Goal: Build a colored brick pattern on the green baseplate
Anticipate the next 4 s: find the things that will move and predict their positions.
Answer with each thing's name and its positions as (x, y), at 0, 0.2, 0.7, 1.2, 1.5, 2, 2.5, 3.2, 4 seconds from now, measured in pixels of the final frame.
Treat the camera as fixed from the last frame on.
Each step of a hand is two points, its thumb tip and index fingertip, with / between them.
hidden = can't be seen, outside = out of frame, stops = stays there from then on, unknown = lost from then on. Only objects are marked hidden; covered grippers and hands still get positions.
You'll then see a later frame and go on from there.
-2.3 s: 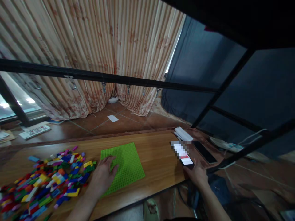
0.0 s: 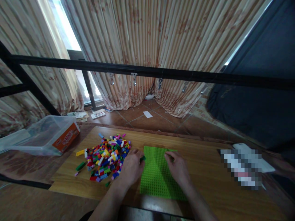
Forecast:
dark green brick: (143, 158) (149, 162) (151, 163) (152, 161) (152, 156) (160, 156) (159, 156) (157, 156) (156, 156)
left hand: (141, 161)/(145, 161) (145, 165)/(149, 163) (147, 167)/(152, 166) (148, 166)/(153, 163) (148, 161)/(154, 151) (148, 162)/(151, 148) (148, 164)/(152, 148) stops
right hand: (166, 153)/(164, 153) (157, 135)/(156, 136) (149, 127)/(149, 128) (174, 116)/(175, 118) (161, 148)/(158, 141) (162, 158)/(157, 155) (162, 158)/(158, 155) (158, 158)/(155, 155) (159, 158)/(156, 156)

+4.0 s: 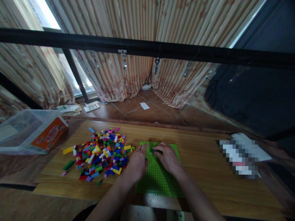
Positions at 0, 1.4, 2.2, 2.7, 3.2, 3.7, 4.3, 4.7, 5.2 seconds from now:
left hand: (144, 162)/(148, 145) (147, 163)/(152, 152) (146, 158)/(154, 152) (145, 159)/(151, 150) (145, 160)/(152, 155) (146, 165)/(151, 154) (147, 164)/(151, 155) (148, 158)/(153, 152) (151, 162)/(156, 158)
right hand: (155, 153)/(152, 151) (155, 152)/(151, 150) (154, 152)/(152, 150) (154, 156)/(152, 154) (153, 156)/(150, 154) (153, 156)/(150, 155) (154, 158)/(151, 153) (162, 150)/(159, 151) (158, 153)/(154, 155)

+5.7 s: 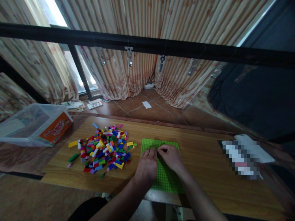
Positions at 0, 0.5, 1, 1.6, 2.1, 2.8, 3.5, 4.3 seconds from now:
left hand: (154, 164)/(157, 152) (153, 163)/(157, 153) (147, 151)/(153, 143) (146, 149)/(151, 142) (147, 144)/(145, 136) (160, 152)/(160, 148) (151, 148)/(150, 142) (155, 157)/(155, 146)

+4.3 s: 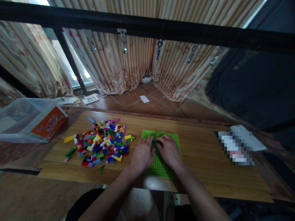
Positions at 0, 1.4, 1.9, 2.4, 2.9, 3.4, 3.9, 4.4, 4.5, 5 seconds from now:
left hand: (152, 149)/(153, 138) (152, 153)/(154, 141) (153, 152)/(155, 142) (154, 152)/(155, 141) (154, 153)/(154, 142) (155, 154)/(155, 143) (155, 154)/(155, 143) (125, 147)/(127, 147) (112, 148)/(114, 148) (105, 154)/(107, 153)
right hand: (157, 144)/(155, 142) (159, 143)/(157, 144) (159, 143)/(157, 145) (158, 144)/(156, 140) (158, 144)/(154, 142) (158, 144)/(154, 143) (158, 144)/(154, 143) (157, 143)/(156, 141) (158, 142)/(157, 141) (163, 140)/(160, 139)

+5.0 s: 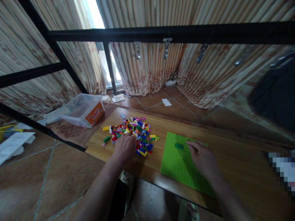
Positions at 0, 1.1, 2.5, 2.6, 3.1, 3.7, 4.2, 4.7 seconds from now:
left hand: (133, 146)/(134, 145) (144, 143)/(145, 142) (175, 149)/(176, 142) (176, 150)/(176, 141) (177, 152)/(177, 143) (177, 153)/(178, 145) (178, 155)/(179, 146) (180, 159)/(183, 147)
right hand: (191, 145)/(186, 144) (186, 147)/(183, 146) (189, 148)/(186, 147) (187, 148)/(184, 147) stops

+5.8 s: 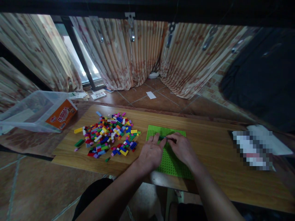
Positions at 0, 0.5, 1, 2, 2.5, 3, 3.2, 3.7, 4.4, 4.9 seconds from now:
left hand: (161, 150)/(165, 139) (161, 151)/(167, 140) (163, 149)/(166, 139) (159, 144)/(160, 133) (160, 145)/(160, 134) (160, 144)/(160, 134) (160, 144)/(160, 134) (160, 145)/(160, 135) (158, 145)/(160, 134) (156, 146)/(159, 133)
right hand: (169, 139)/(165, 139) (169, 139)/(164, 139) (169, 139)/(164, 139) (164, 140)/(162, 138) (163, 139)/(160, 138) (165, 138)/(163, 137) (165, 139)/(162, 139) (167, 142)/(162, 138) (165, 144)/(159, 140) (162, 146)/(155, 139)

